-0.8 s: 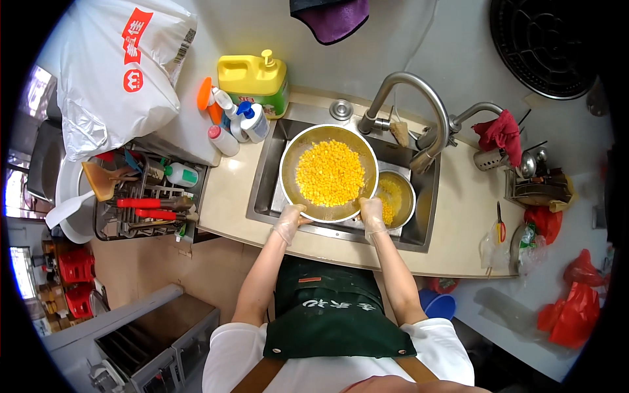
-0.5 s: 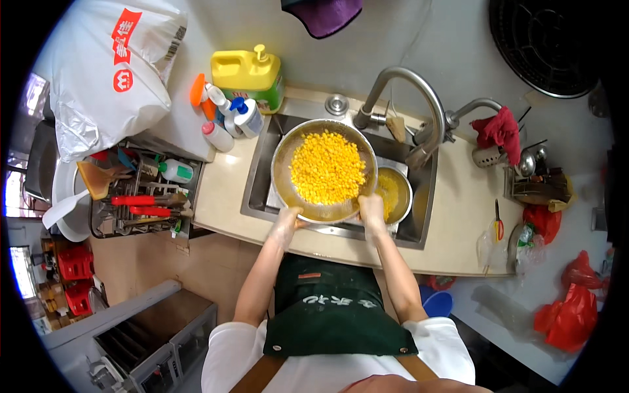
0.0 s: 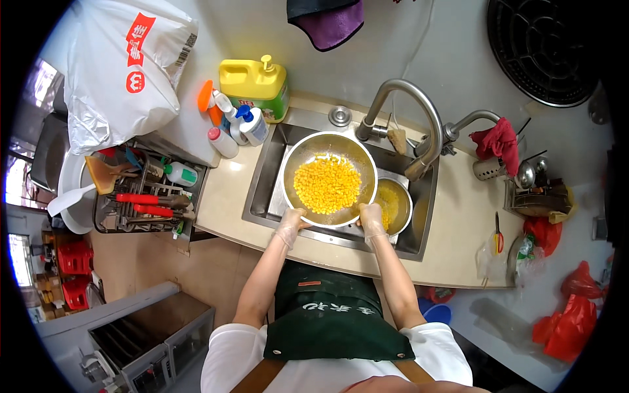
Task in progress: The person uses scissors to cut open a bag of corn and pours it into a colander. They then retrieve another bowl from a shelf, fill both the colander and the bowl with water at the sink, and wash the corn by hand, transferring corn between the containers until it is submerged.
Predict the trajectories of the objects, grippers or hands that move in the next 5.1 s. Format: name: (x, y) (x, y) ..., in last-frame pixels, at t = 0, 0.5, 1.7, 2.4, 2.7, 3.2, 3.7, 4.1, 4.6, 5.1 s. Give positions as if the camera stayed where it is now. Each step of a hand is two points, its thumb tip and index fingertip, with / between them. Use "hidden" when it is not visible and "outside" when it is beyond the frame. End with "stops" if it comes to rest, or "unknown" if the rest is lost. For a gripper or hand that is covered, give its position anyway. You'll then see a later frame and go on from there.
metal colander with corn kernels: (328, 180) (332, 173) (332, 146) (334, 152) (333, 156) (338, 170) (334, 172) (338, 167) (344, 160) (342, 160)
empty stainless steel bowl: hidden hidden hidden (63, 157) (63, 157) (68, 157) (60, 147) (50, 253) (224, 211) (238, 209)
left hand: (306, 213)/(308, 204) (293, 214)/(284, 211) (297, 321)/(298, 321) (247, 310)/(252, 313) (136, 274)/(140, 272) (68, 192)/(74, 187) (48, 174)/(50, 169) (64, 314)/(56, 298) (239, 243)/(239, 238) (251, 242)/(250, 233)
right hand: (361, 206)/(358, 211) (366, 196)/(362, 200) (376, 153)/(374, 157) (376, 164)/(373, 167) (373, 172)/(372, 175) (372, 199)/(370, 196) (368, 202)/(364, 200) (371, 194)/(367, 194) (379, 189)/(375, 189) (375, 190)/(372, 188)

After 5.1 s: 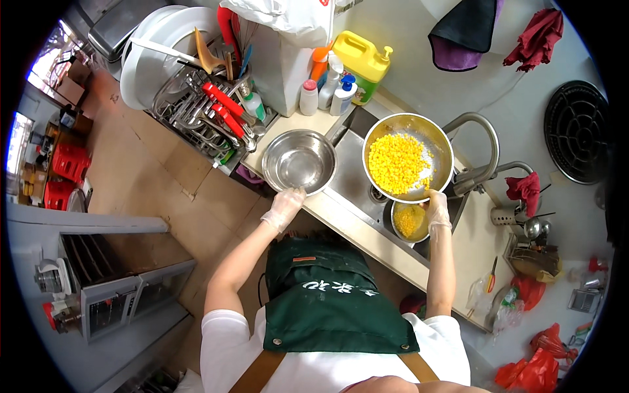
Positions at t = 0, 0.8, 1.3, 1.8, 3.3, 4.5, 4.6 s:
metal colander with corn kernels: (408, 158) (401, 166) (389, 169) (395, 175) (415, 147) (308, 161) (308, 161)
left hand: (297, 198)/(300, 190) (237, 217)/(233, 206) (240, 226)/(239, 218) (246, 230)/(245, 222) (248, 243)/(246, 238) (275, 170)/(272, 166) (275, 174)/(274, 168)
right hand: (426, 192)/(422, 191) (404, 212)/(405, 210) (397, 207)/(395, 205) (398, 213)/(396, 212) (440, 183)/(435, 183) (340, 189)/(342, 186) (340, 190)/(342, 186)

